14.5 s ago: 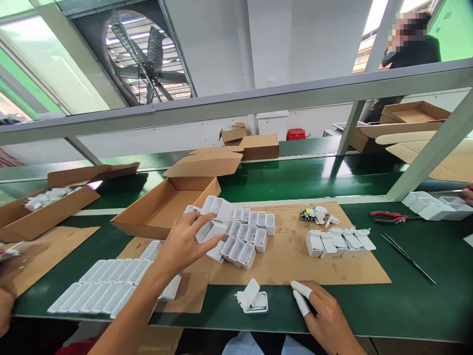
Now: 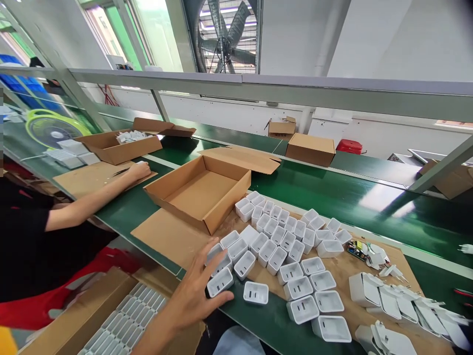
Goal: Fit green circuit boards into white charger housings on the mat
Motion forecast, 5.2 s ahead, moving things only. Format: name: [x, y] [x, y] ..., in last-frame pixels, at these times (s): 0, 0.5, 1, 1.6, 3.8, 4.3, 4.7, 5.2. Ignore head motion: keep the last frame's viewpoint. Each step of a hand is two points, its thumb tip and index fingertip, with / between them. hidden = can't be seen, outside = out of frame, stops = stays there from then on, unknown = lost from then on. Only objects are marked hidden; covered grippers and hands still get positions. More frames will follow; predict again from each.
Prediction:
white charger with loose plug cover: [384, 341] [384, 341] [393, 354] outside outside [385, 334] [367, 312] [373, 293]
short row of empty white housings: [218, 271] [220, 265] [219, 251] [238, 261] stops
empty white charger housing: [256, 293] [256, 293] [256, 293] [255, 291] [262, 277] stops
left hand: [229, 288]/[227, 250] [228, 268]/[229, 252] [225, 250]/[225, 235] [256, 294]/[259, 297] unknown

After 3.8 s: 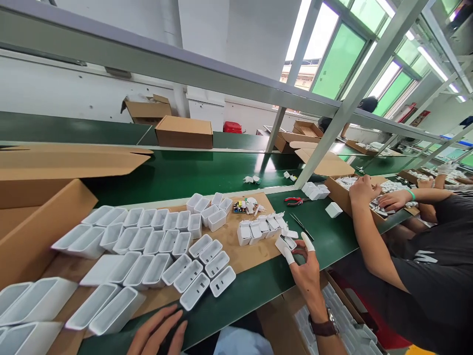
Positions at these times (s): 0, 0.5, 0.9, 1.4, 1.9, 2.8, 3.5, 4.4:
white charger with loose plug cover: [287, 241] [246, 253] [240, 246] [238, 232] [234, 229] [238, 231] [241, 231] [250, 231]
right hand: [288, 248]/[301, 234] [248, 257]/[254, 236] [243, 259]/[245, 243] [264, 258]/[260, 245] [285, 240]/[285, 226] [279, 241]/[283, 224] stops

